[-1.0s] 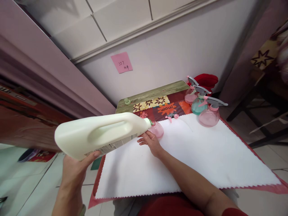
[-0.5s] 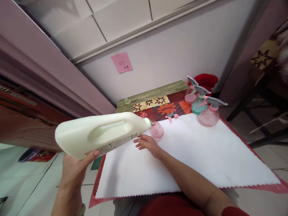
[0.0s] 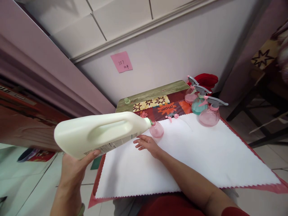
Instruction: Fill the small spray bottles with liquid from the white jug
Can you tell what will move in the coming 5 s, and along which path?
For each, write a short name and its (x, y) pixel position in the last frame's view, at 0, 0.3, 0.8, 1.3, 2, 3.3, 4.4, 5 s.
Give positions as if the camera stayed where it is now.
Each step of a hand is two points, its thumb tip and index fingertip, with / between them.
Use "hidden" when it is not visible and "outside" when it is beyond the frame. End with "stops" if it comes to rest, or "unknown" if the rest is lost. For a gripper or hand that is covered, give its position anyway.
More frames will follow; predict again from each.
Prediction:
white detergent jug: (101, 134) (101, 134) (101, 134) (101, 133) (101, 133) (102, 131) (102, 129) (102, 128)
left hand: (99, 148)/(88, 137) (99, 148)/(86, 137) (99, 148)/(88, 137) (98, 147)/(88, 136) (99, 147)/(89, 135) (99, 145)/(88, 132) (99, 142)/(87, 130) (98, 141)/(87, 127)
right hand: (137, 140)/(135, 138) (137, 141)/(135, 138) (136, 142)/(135, 139) (136, 142)/(135, 139) (136, 143)/(134, 139) (136, 143)/(134, 139) (137, 141)/(135, 138) (142, 135)/(138, 134)

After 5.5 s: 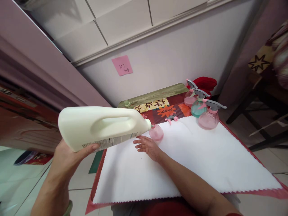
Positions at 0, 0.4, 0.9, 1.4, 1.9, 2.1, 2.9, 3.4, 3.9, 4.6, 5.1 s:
white detergent jug: (103, 128) (103, 127) (104, 124) (105, 121) (106, 118) (107, 117) (106, 125) (117, 147) (118, 145) (115, 139) (109, 137)
left hand: (99, 142)/(86, 128) (97, 142)/(86, 127) (100, 139)/(87, 124) (100, 138)/(88, 120) (102, 134)/(89, 115) (102, 133)/(90, 115) (101, 140)/(89, 125) (111, 163)/(113, 149) (121, 155)/(104, 147) (105, 148)/(109, 146) (102, 146)/(101, 147)
right hand: (141, 138)/(137, 138) (141, 138)/(136, 138) (141, 138)/(136, 138) (141, 138)/(136, 138) (141, 138)/(136, 138) (141, 138)/(136, 137) (139, 143)/(137, 134) (124, 149)/(131, 129) (115, 152)/(121, 128) (184, 128)/(186, 122) (185, 133)/(185, 129)

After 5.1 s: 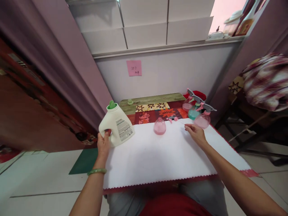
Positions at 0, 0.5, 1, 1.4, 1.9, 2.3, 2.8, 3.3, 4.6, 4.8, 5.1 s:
pink spray bottle body: (160, 126) (160, 126) (160, 126) (160, 126) (160, 126) (160, 127) (160, 126) (161, 130) stops
pink and grey spray head with tube: (172, 119) (172, 119) (173, 119) (172, 110) (170, 92) (160, 101) (163, 113) (169, 112) (171, 112) (171, 112) (171, 115)
left hand: (109, 133)/(107, 134) (133, 141)/(122, 136) (167, 132)/(154, 123) (166, 131)/(156, 124) (166, 131)/(156, 125) (166, 132)/(156, 124) (166, 131)/(155, 124) (155, 129)/(159, 127) (150, 129)/(164, 132) stops
right hand: (186, 127)/(185, 126) (176, 118)/(176, 116) (175, 120)/(176, 119) unknown

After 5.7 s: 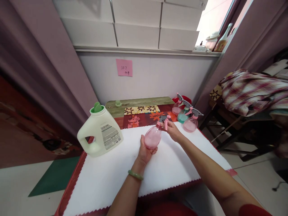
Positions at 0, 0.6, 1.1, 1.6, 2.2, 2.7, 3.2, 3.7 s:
pink and grey spray head with tube: (164, 121) (161, 120) (162, 120) (161, 121) (157, 119) (156, 118) (160, 118) (160, 118)
left hand: (142, 134)/(154, 136) (152, 138)/(151, 133) (153, 140)/(155, 135) (142, 135)/(156, 136) (158, 144)/(152, 134) (155, 144)/(153, 135) (147, 138)/(158, 140) (143, 135)/(159, 140)

